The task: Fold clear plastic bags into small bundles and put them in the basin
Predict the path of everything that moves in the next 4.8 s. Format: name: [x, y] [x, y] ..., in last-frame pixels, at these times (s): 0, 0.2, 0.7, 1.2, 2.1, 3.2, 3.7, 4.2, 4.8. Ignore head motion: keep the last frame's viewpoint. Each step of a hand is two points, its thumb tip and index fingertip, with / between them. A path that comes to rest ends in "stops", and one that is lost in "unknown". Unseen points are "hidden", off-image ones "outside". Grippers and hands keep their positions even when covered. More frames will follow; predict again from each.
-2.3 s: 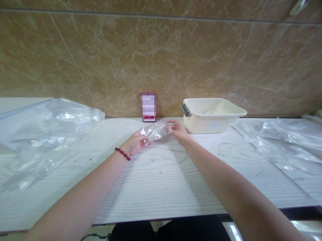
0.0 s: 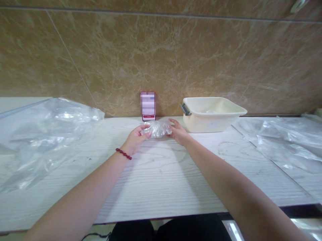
small clear plastic bag: [158, 129] [158, 130] [158, 132] [152, 141] [155, 140] [156, 135] [154, 129] [160, 135] [155, 147]
left hand: [151, 134]/[150, 126] [152, 135]/[150, 128] [153, 138]/[151, 131] [157, 145]/[160, 137] [150, 144]/[154, 131] [151, 131]/[152, 131] [144, 126]/[145, 126] [150, 132]/[151, 136] [151, 132]/[157, 130]
right hand: [166, 125]/[168, 119] [167, 123]/[165, 121] [166, 127]/[166, 125] [153, 139]/[151, 132] [163, 129]/[162, 127] [160, 131]/[160, 133] [163, 126]/[162, 129] [155, 133]/[147, 143] [156, 142]/[154, 142]

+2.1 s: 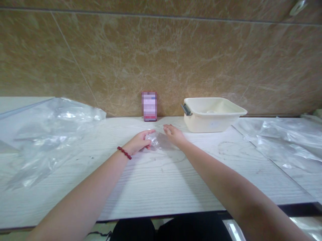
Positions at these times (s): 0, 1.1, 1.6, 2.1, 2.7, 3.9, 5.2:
small clear plastic bag: [156, 139] [158, 135] [155, 129] [162, 135] [157, 146] [174, 114] [197, 109]
left hand: [152, 143]/[155, 131] [153, 131]/[154, 131] [146, 126]/[147, 126] [152, 132]/[153, 136] [152, 131]/[158, 130] [148, 127]/[156, 129] [150, 128]/[157, 130]
right hand: [164, 129]/[163, 127] [161, 131]/[162, 133] [165, 126]/[163, 128] [157, 133]/[149, 143] [158, 142]/[156, 141] [178, 108]/[179, 110] unknown

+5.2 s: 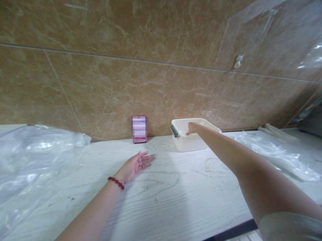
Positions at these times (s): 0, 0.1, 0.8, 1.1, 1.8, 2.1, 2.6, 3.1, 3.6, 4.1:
clear plastic bag: hidden hidden hidden hidden hidden hidden hidden hidden [32, 163] [138, 151]
left hand: [141, 153]/[148, 153] [142, 153]/[148, 153] [142, 153]/[148, 154] [143, 154]/[148, 154] [144, 155]/[148, 155] [143, 155]/[147, 154] [124, 154]/[125, 149] [30, 174]/[42, 169] [42, 153]/[45, 151] [129, 144]/[131, 144]

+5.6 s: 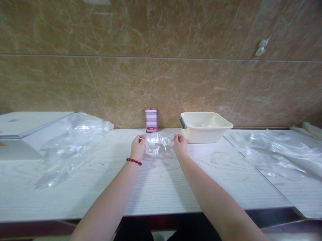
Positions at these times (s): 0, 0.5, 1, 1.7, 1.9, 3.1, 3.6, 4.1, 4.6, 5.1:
clear plastic bag: [159, 144] [164, 145] [157, 148] [156, 146] [157, 143] [154, 169] [159, 200] [153, 157] [166, 147] [156, 133]
left hand: [146, 135]/[146, 137] [151, 139]/[150, 139] [153, 140]/[151, 143] [147, 137]/[147, 135] [145, 136]/[146, 134] [128, 168]/[133, 164] [129, 178]/[132, 176] [132, 158]/[133, 145] [154, 121]/[150, 118] [144, 114]/[145, 113]
right hand: [176, 134]/[175, 138] [184, 131]/[184, 131] [159, 148]/[160, 136] [169, 142]/[166, 137] [172, 142]/[168, 137] [175, 150]/[179, 153] [186, 159]/[188, 161] [177, 124]/[179, 127] [157, 111]/[159, 113] [161, 112]/[161, 110]

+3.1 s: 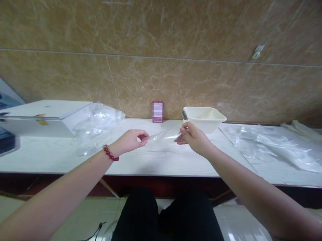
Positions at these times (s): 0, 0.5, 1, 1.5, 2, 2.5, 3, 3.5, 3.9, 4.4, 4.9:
clear plastic bag: [165, 141] [169, 155] [163, 135] [172, 130] [164, 120] [161, 115] [157, 133] [158, 145] [159, 147] stops
left hand: [147, 141]/[149, 139] [149, 144]/[150, 145] [148, 136]/[147, 128] [163, 111]/[160, 108] [155, 105]/[156, 105] [150, 100]/[151, 99] [146, 142]/[148, 142] [146, 157]/[148, 157] [146, 162]/[148, 162] [148, 161]/[149, 161] [148, 160]/[150, 160]
right hand: [180, 128]/[182, 131] [186, 131]/[187, 134] [181, 113]/[182, 114] [166, 103]/[167, 105] [169, 104]/[169, 103] [172, 104]/[171, 101] [168, 142]/[166, 142] [172, 156]/[169, 155] [173, 160]/[171, 157] stops

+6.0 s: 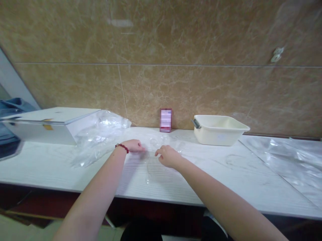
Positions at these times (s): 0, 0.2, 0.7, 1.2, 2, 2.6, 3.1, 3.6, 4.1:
clear plastic bag: [164, 159] [163, 157] [162, 158] [162, 158] [162, 158] [162, 158] [161, 158] [161, 159] [160, 154]
left hand: [145, 150]/[140, 151] [146, 150]/[143, 151] [151, 148]/[150, 142] [152, 142]/[153, 144] [153, 151]/[154, 150] [153, 160]/[156, 152] [154, 157]/[153, 156] [152, 158]/[153, 152] [151, 158]/[155, 152]
right hand: [161, 156]/[155, 155] [161, 151]/[155, 152] [160, 158]/[155, 158] [162, 155]/[158, 153] [164, 152]/[161, 151] [162, 152]/[160, 152] [161, 151]/[160, 150] [163, 153]/[160, 152] [163, 149]/[161, 148]

